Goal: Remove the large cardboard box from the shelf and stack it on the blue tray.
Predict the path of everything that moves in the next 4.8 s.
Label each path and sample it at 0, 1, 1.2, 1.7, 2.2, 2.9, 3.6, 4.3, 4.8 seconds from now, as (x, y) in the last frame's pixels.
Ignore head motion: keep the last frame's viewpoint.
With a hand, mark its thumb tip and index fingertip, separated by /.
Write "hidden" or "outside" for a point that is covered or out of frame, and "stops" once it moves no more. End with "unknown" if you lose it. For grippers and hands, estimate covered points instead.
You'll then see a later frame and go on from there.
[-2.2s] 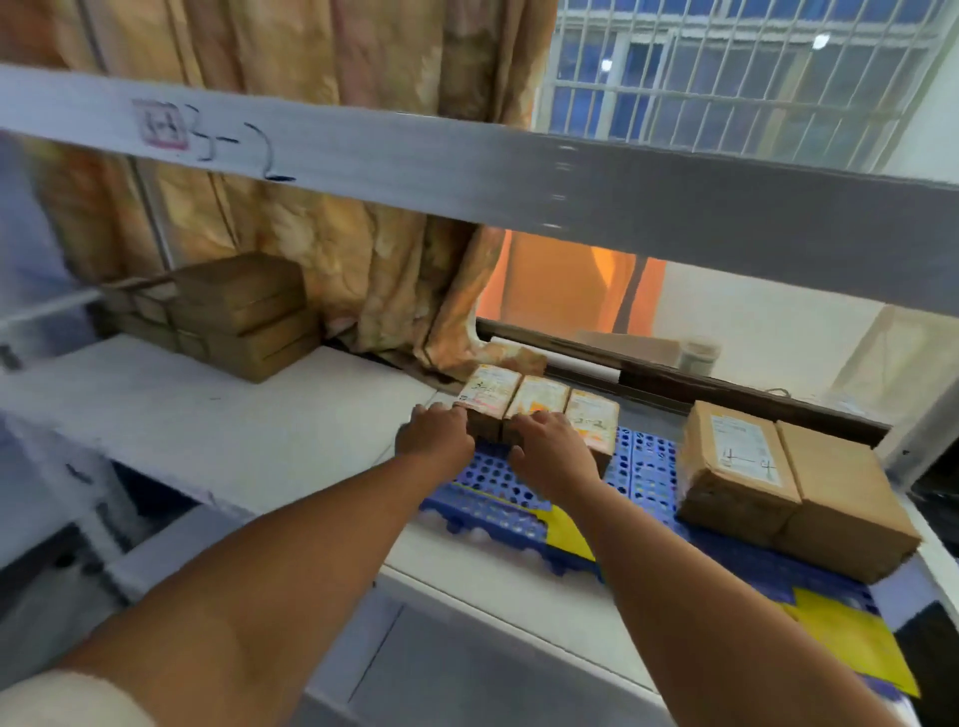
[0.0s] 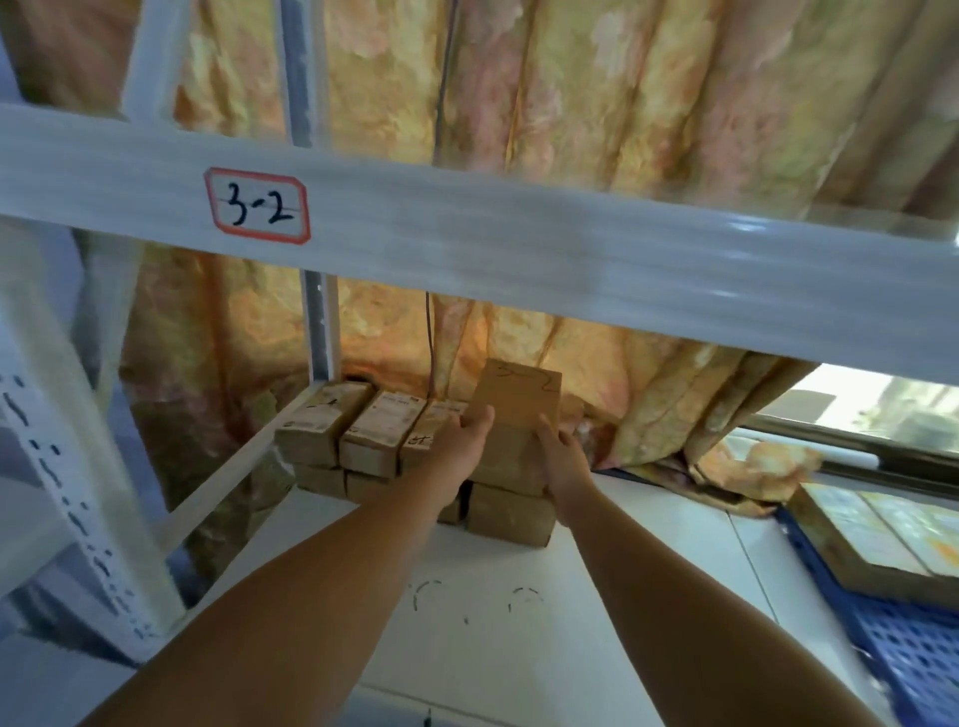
large cardboard box with handwritten number: (514, 421) (863, 513) outside outside outside outside outside outside outside
left hand: (489, 399)/(468, 414) (857, 496)/(828, 497) outside outside outside outside outside outside outside
right hand: (528, 411)/(541, 426) outside/(952, 540) outside outside outside outside outside outside outside

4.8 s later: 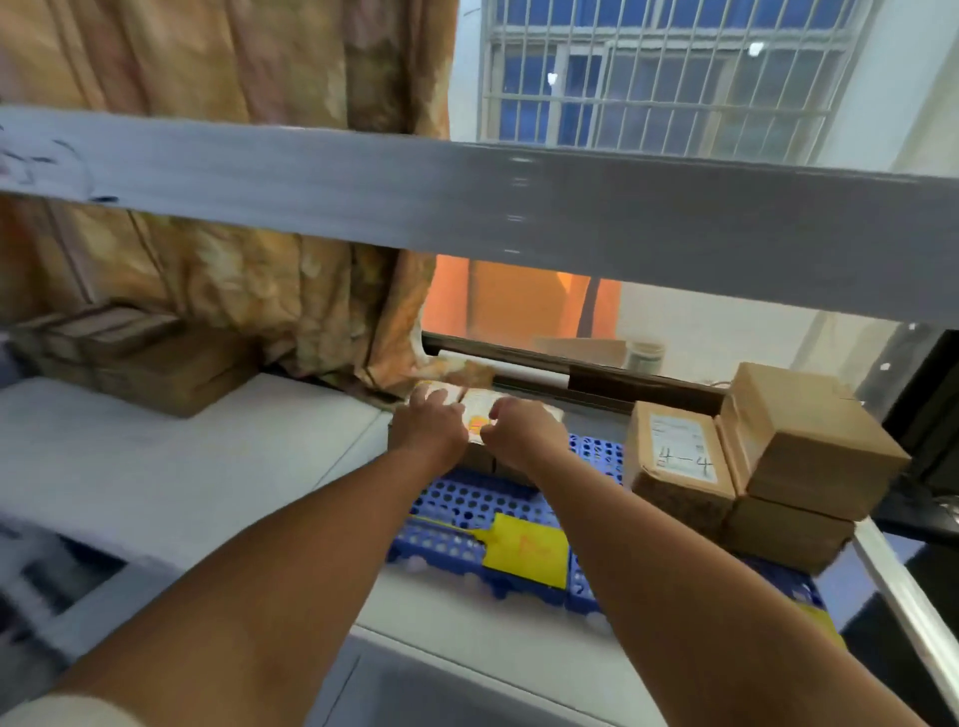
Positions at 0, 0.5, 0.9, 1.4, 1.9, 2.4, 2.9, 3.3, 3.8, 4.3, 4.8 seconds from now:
large plain cardboard box: (183, 370) (183, 370) (183, 370) (192, 363) (196, 368) (226, 403) (255, 394) (308, 370) (391, 387) (487, 385) (551, 385)
left hand: (455, 417)/(457, 403) (189, 443)/(203, 425) (110, 419)/(122, 402) (112, 369)/(118, 350) (130, 356)/(131, 369) (161, 366)/(179, 392) (187, 364)/(201, 380) (220, 348)/(244, 357) (300, 368)/(324, 375) (411, 349)/(425, 371) (490, 353)/(499, 375)
right hand: (490, 428)/(492, 416) (233, 455)/(247, 440) (158, 429)/(176, 402) (166, 376)/(192, 356) (157, 371)/(187, 356) (181, 382)/(227, 397) (199, 379)/(240, 393) (255, 370)/(292, 379) (342, 392)/(375, 397) (449, 371)/(481, 390) (542, 378)/(558, 398)

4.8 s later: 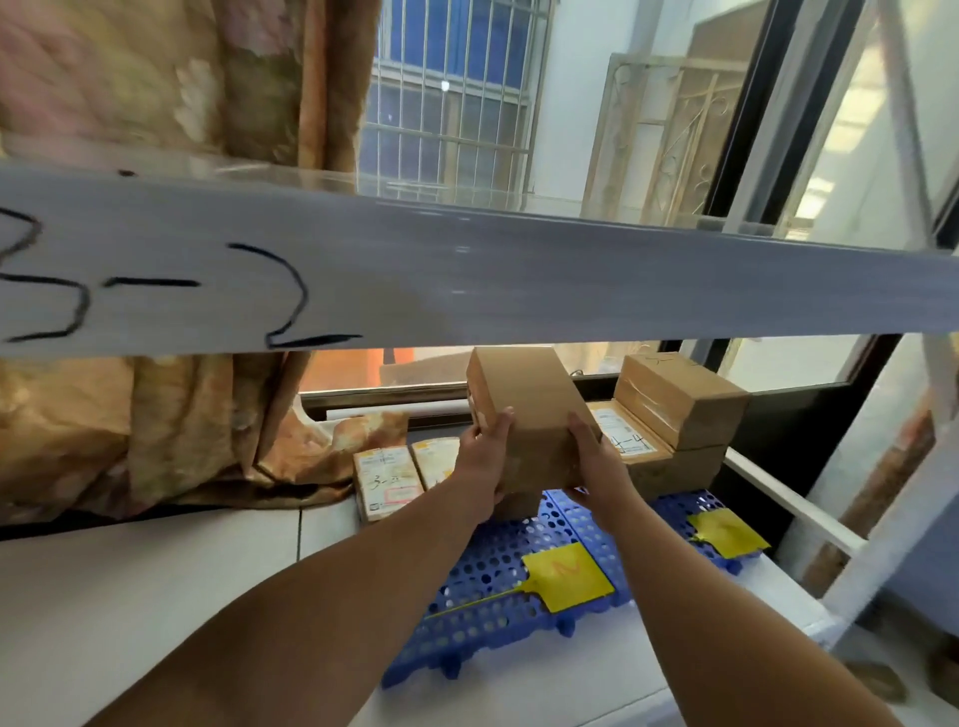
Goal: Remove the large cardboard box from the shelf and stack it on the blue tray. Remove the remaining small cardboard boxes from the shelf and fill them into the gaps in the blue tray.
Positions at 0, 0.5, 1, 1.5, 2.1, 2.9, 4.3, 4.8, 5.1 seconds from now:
large plain cardboard box: (527, 415) (620, 399) (620, 410) (628, 420) (608, 401) stops
left hand: (509, 403)/(494, 421) (613, 391)/(597, 409) (614, 393)/(598, 418) (626, 390)/(594, 406) (609, 405)/(584, 393) (170, 597)/(180, 564) outside outside outside
right hand: (571, 413)/(569, 425) (694, 387)/(679, 397) (711, 416)/(696, 389) (709, 418)/(697, 398) (680, 412)/(672, 392) (281, 560)/(266, 520) unknown

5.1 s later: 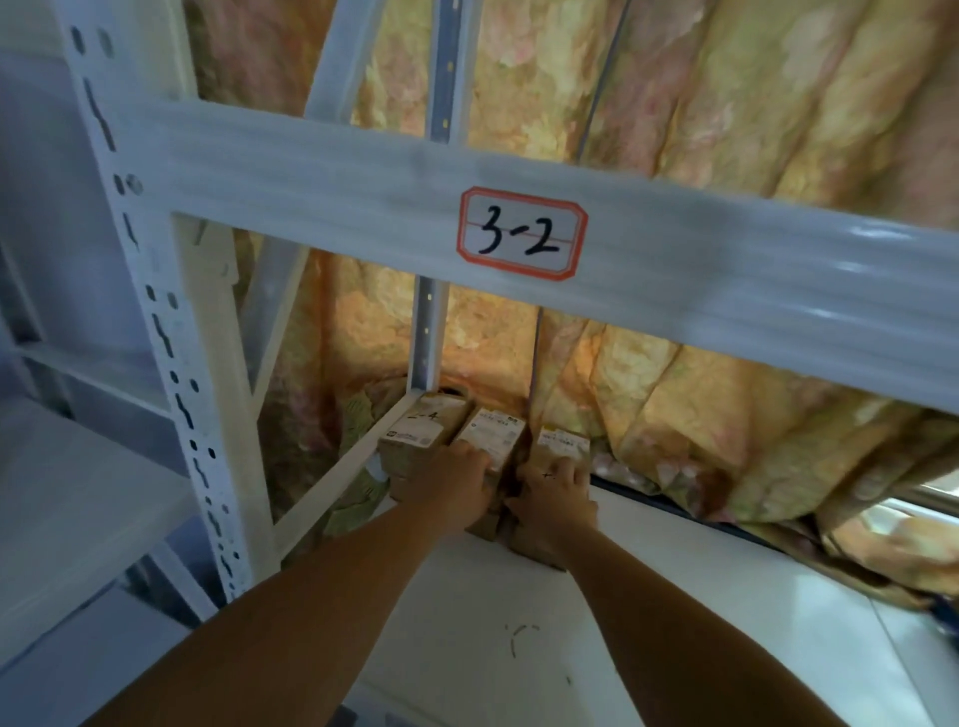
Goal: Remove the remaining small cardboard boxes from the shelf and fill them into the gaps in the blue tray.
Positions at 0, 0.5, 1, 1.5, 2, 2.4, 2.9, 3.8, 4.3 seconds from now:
small box with bold black marking: (557, 462) (653, 515) (726, 608) (721, 603) (724, 609) (791, 625) (953, 632) outside outside
small box marked 2-2: (532, 543) (532, 543) (532, 543) (554, 513) (615, 556) (661, 583) (810, 573) outside outside
left hand: (487, 476)/(488, 458) (577, 497)/(575, 493) (612, 545)/(600, 498) (594, 552)/(569, 505) (645, 599)/(623, 539) (715, 615)/(641, 537) (873, 612)/(766, 555) outside outside
right hand: (510, 494)/(520, 473) (620, 533)/(616, 502) (695, 618)/(731, 581) (690, 614)/(719, 577) (697, 643)/(728, 575) (791, 663)/(824, 599) outside outside outside

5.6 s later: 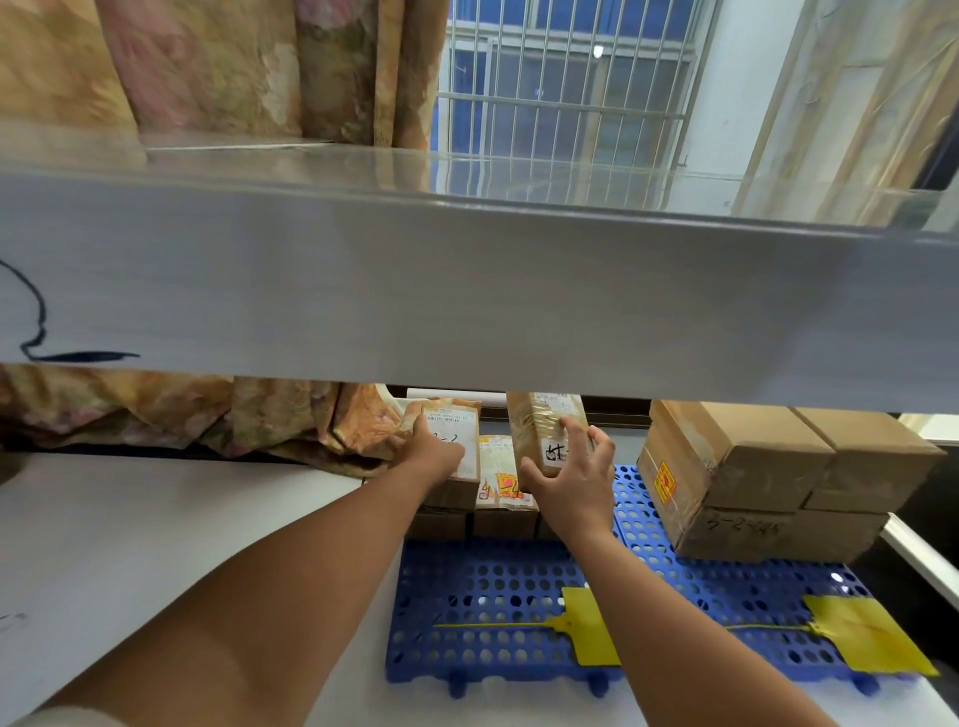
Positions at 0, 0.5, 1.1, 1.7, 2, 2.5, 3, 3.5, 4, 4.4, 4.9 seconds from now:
small box with bold black marking: (550, 436) (548, 436) (544, 434) (539, 438) (523, 449) (506, 446) (510, 453) stops
left hand: (470, 458)/(419, 405) (472, 458)/(404, 412) (450, 430)/(405, 450) (439, 432)/(434, 451) (421, 415)/(434, 446) (444, 450)/(418, 443) (410, 432)/(394, 424) (203, 507)/(219, 506) outside outside outside
right hand: (527, 457)/(561, 417) (527, 452)/(559, 413) (524, 449)/(556, 409) (521, 457)/(555, 415) (505, 464)/(540, 428) (477, 470)/(499, 447) (489, 463)/(496, 434) (282, 501)/(276, 475) outside outside outside

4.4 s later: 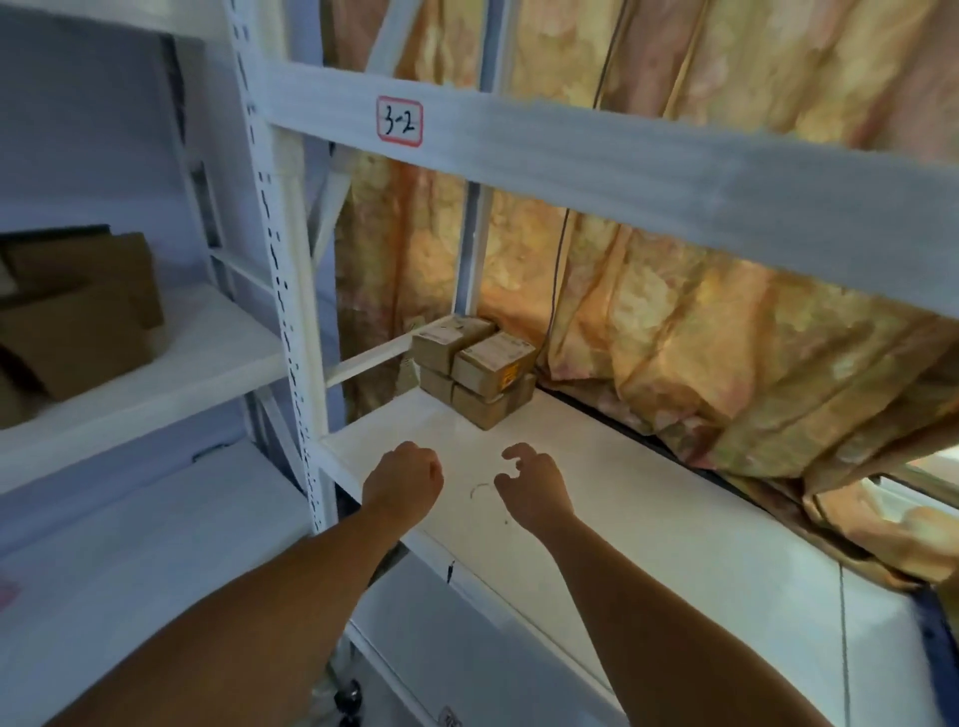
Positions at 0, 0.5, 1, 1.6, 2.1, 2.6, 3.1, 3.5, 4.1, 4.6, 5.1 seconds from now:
small box with white printed label: (493, 363) (493, 363) (501, 358) (509, 374) (508, 383) (539, 396) (597, 457) (683, 553) (740, 632) stops
small box marked 2-4: (451, 342) (451, 342) (447, 334) (454, 344) (452, 350) (451, 337) (523, 396) (568, 477) (610, 537) stops
left hand: (433, 456)/(428, 468) (413, 374)/(412, 384) (440, 335)/(437, 322) (452, 356)/(453, 340) (450, 380)/(440, 339) (453, 366)/(438, 316) (518, 418)/(519, 355) (579, 501)/(571, 441) (628, 592)/(620, 505) (630, 578)/(630, 507) (632, 575)/(635, 506)
right hand: (497, 473)/(499, 451) (454, 376)/(459, 347) (453, 356)/(457, 347) (462, 375)/(487, 350) (459, 384)/(487, 357) (480, 396)/(526, 377) (530, 451)/(586, 440) (609, 537)/(683, 538) (678, 632)/(764, 623) (684, 646)/(752, 609) (691, 644)/(752, 606)

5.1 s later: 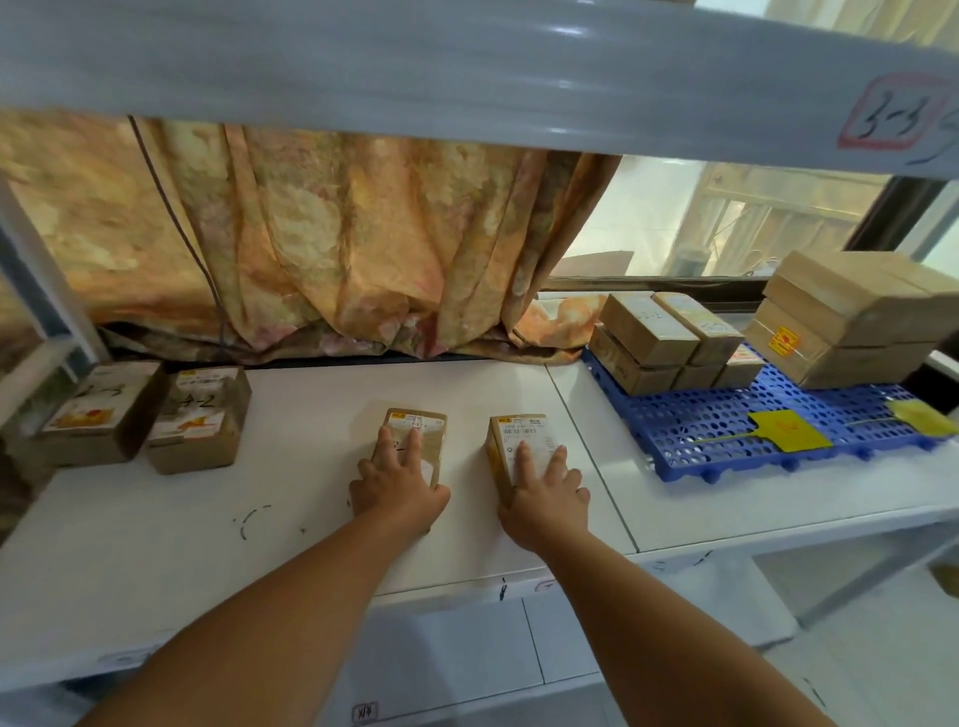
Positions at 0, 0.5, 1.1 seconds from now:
small box with white printed label: (523, 460) (601, 365) (727, 282)
small box marked 2-4: (409, 460) (490, 397) (623, 293)
left hand: (443, 482)/(413, 425) (529, 404)/(485, 359) (664, 317)/(622, 268)
right hand: (507, 495)/(525, 437) (591, 411)/(597, 345) (704, 319)/(730, 272)

